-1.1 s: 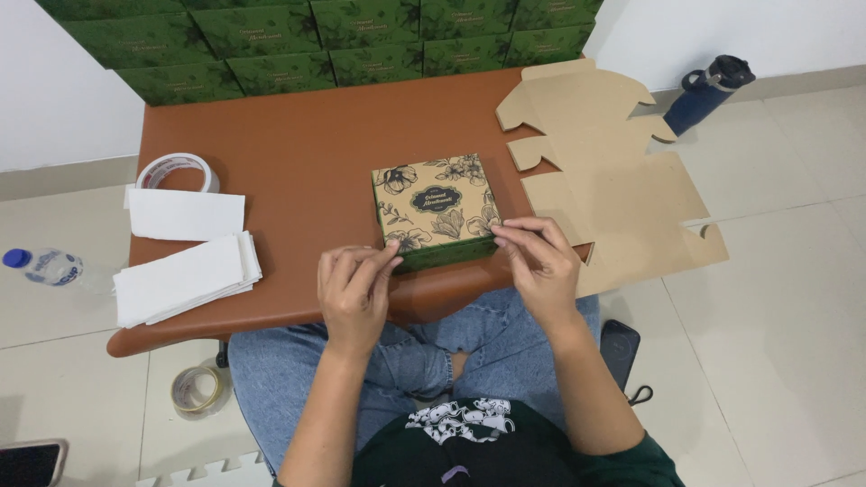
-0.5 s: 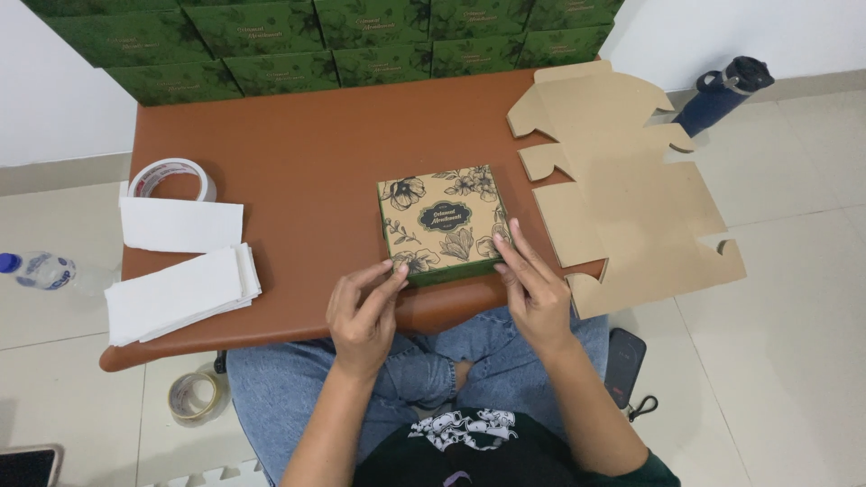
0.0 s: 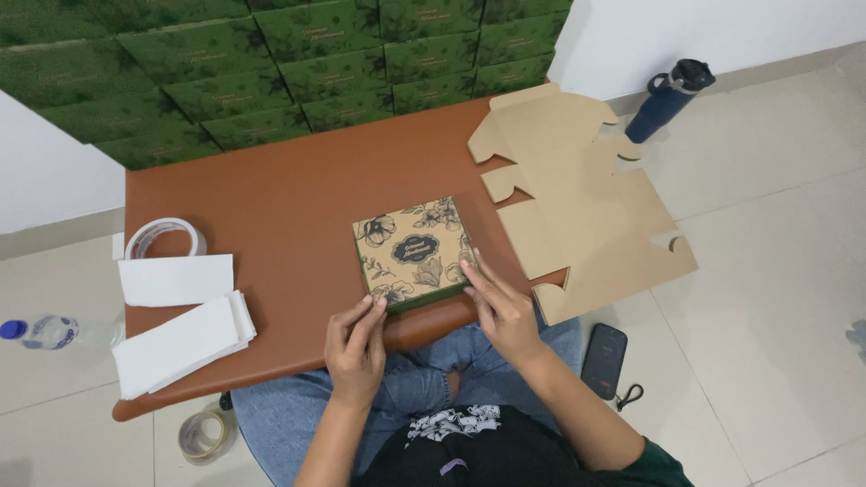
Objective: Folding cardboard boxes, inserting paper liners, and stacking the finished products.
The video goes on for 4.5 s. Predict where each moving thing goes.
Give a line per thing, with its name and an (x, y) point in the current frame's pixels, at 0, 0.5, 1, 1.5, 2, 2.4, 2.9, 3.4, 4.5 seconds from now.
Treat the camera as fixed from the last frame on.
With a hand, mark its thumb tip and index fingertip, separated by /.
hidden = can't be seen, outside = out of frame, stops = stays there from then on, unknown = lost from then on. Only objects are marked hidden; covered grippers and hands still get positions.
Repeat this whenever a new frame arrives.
green and tan floral box: (414, 254) (420, 249) (487, 71) outside outside outside outside hidden hidden
left hand: (376, 311)/(384, 298) (382, 314)/(357, 278) (430, 138)/(425, 88) (400, 1)/outside outside outside (410, 16)/outside (435, 277)/(437, 240) (437, 282)/(440, 251)
right hand: (467, 286)/(459, 263) (472, 290)/(466, 261) (540, 129)/(545, 79) outside outside outside outside (439, 303)/(438, 256) (565, 321)/(559, 280)

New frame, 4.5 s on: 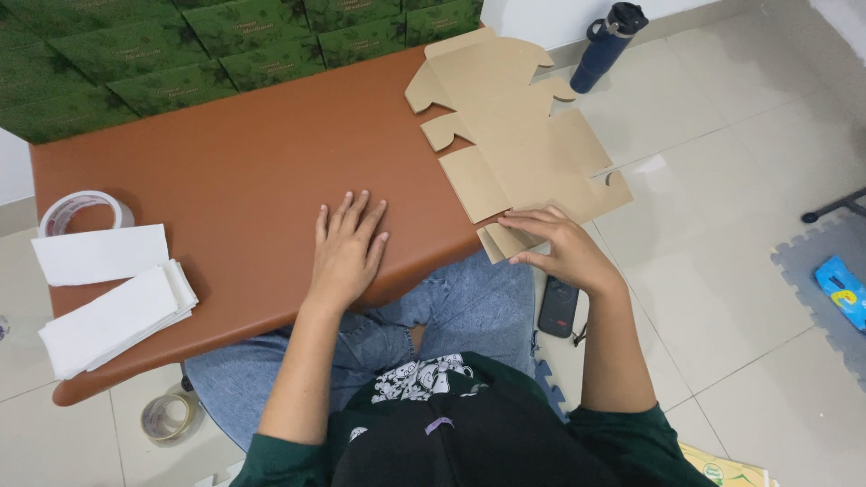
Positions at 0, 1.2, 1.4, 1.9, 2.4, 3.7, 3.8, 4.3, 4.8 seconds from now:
flat brown cardboard box blank: (518, 139) (519, 138) (519, 138) (518, 140) (517, 138) (391, 185) (379, 192) (341, 214) (327, 225)
left hand: (382, 237)/(383, 206) (506, 269)/(487, 211) (505, 266)/(487, 207) (512, 267)/(489, 207) (492, 248)/(497, 220) (361, 323)/(317, 280) (355, 334)/(308, 284) (315, 354)/(298, 316) (283, 363)/(278, 353)
right hand: (510, 261)/(502, 222) (516, 262)/(506, 218) (517, 262)/(506, 219) (522, 254)/(510, 223) (544, 217)/(547, 233) (365, 295)/(367, 283) (352, 307)/(354, 292) (299, 336)/(302, 314) (334, 366)/(311, 324)

